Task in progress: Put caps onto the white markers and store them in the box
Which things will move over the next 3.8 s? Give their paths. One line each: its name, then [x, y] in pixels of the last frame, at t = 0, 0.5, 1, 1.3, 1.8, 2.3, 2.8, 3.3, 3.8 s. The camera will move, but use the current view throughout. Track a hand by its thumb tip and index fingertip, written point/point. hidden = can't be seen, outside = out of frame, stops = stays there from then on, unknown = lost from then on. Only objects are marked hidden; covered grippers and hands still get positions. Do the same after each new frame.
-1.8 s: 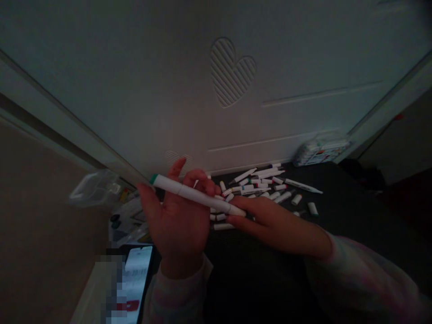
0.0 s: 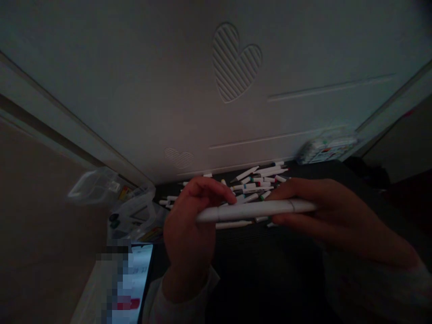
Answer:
white marker with green cap: [255, 210] [262, 209] [259, 206] [245, 207] [241, 205] [255, 218] [264, 219] [287, 202] [291, 197]
left hand: [206, 197]/[223, 198] [212, 196]/[228, 197] [215, 196]/[229, 202] [200, 188]/[217, 194] [245, 220]/[241, 205] [261, 229]/[267, 211] [274, 236]/[271, 203] [162, 228]/[68, 258] [174, 217]/[109, 238]
right hand: [270, 221]/[270, 217] [274, 222]/[272, 216] [270, 215]/[269, 212] [264, 211]/[262, 207] [253, 206]/[245, 196] [257, 223]/[246, 208] [266, 227]/[254, 216] [293, 204]/[289, 161] [296, 196]/[298, 155]

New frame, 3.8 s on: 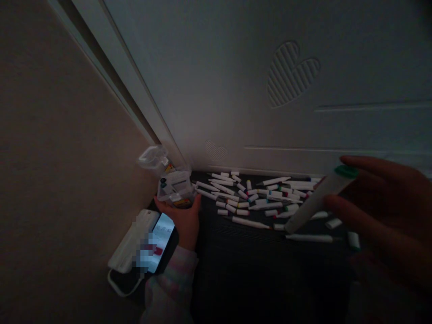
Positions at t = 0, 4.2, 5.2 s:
white marker with green cap: [319, 200] hidden [174, 185]
right hand: [324, 201]/[335, 163] [304, 225]/[307, 221] [305, 218]/[302, 213]

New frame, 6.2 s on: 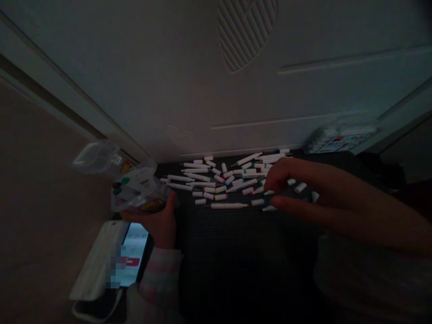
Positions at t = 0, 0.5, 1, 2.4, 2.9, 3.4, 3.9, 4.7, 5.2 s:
left hand: [174, 195]/[120, 205] [174, 195]/[121, 204] [174, 195]/[119, 206] [168, 203]/[105, 219] [188, 208]/[159, 218] [223, 213]/[227, 206] [212, 204]/[215, 201] [208, 201]/[210, 199] [206, 200]/[208, 198]
right hand: [270, 199]/[267, 194] [271, 200]/[268, 195] [273, 202]/[269, 195] [279, 201]/[271, 191] [289, 188]/[280, 179] [290, 171]/[285, 170] [266, 181]/[259, 183] [260, 191]/[259, 189] [262, 190]/[259, 188]

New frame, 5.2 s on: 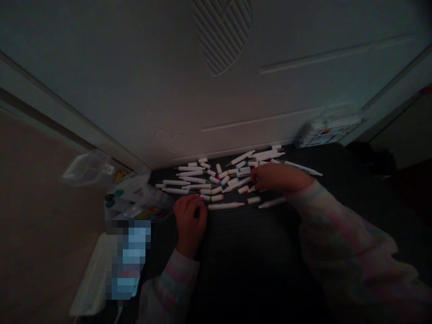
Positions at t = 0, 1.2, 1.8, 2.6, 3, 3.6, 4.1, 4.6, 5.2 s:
white marker with red tip: hidden hidden [249, 175] [259, 177] [252, 176] [250, 179] [243, 177] [182, 159] [163, 157]
left hand: [202, 202]/[204, 201] [202, 203]/[205, 201] [203, 204]/[204, 198] [267, 182]/[271, 181] [261, 195]/[263, 190] [256, 188]/[266, 175] [246, 181]/[254, 172] [189, 164]/[186, 148] [168, 163]/[165, 145]
right hand: [257, 188]/[254, 186] [253, 189]/[252, 190] [252, 169]/[252, 166] [260, 162]/[255, 159] [251, 179]/[250, 174] [246, 170]/[250, 168] [250, 163]/[250, 163] [285, 131]/[286, 134] [270, 173]/[270, 171]

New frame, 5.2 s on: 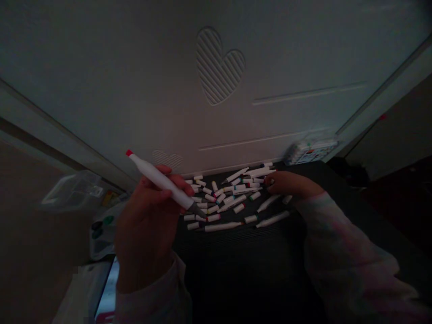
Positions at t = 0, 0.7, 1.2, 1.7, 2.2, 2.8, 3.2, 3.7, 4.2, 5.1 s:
white marker with red tip: [165, 184] [169, 187] [161, 187] [160, 187] [165, 185] [166, 185] [167, 182] [190, 187] [230, 206] [226, 205]
white cap with pink end: [269, 182] [268, 180] [268, 180] [268, 181] [264, 196] [263, 188] [258, 187] [258, 192] hidden [251, 201]
left hand: [170, 190]/[169, 173] [170, 186]/[169, 173] [162, 186]/[159, 172] [161, 187]/[158, 171] [165, 187]/[165, 172] [167, 187]/[168, 170] [173, 187]/[172, 173] [202, 195]/[204, 194] [250, 206]/[247, 209] [245, 202]/[245, 204]
right hand: [264, 190]/[264, 188] [266, 191]/[266, 189] [266, 190]/[265, 188] [266, 187]/[265, 188] [262, 194]/[259, 188] [263, 177]/[256, 176] [259, 184]/[260, 180] [258, 194]/[260, 184] [260, 200]/[261, 184] [249, 209]/[243, 198]

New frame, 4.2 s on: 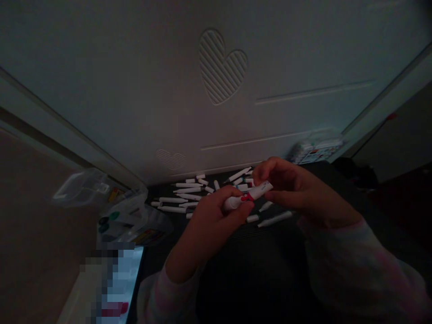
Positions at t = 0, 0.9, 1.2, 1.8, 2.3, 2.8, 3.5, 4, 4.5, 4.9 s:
white marker with red tip: [232, 204] [228, 203] [226, 203] [221, 201] [219, 201] [218, 204] [215, 208] [226, 213] [230, 213] [230, 212]
white cap with pink end: [259, 191] [252, 197] [250, 195] [257, 192] [269, 196] [271, 200] [277, 201] [251, 195] [256, 200] [256, 203]
left hand: [251, 204]/[248, 208] [247, 201]/[247, 203] [243, 201]/[246, 202] [238, 200]/[239, 204] [234, 199]/[236, 202] [228, 195]/[222, 209] [225, 195]/[216, 215] [235, 205]/[237, 208] [239, 207]/[241, 210] [238, 207]/[242, 210]
right hand: [262, 199]/[263, 183] [251, 207]/[244, 196] [251, 205]/[242, 195] [254, 205]/[253, 193] [269, 203]/[273, 187] [278, 199]/[275, 190] [283, 196]/[274, 193] [251, 203]/[250, 196] [248, 213]/[250, 202] [248, 220]/[250, 205]

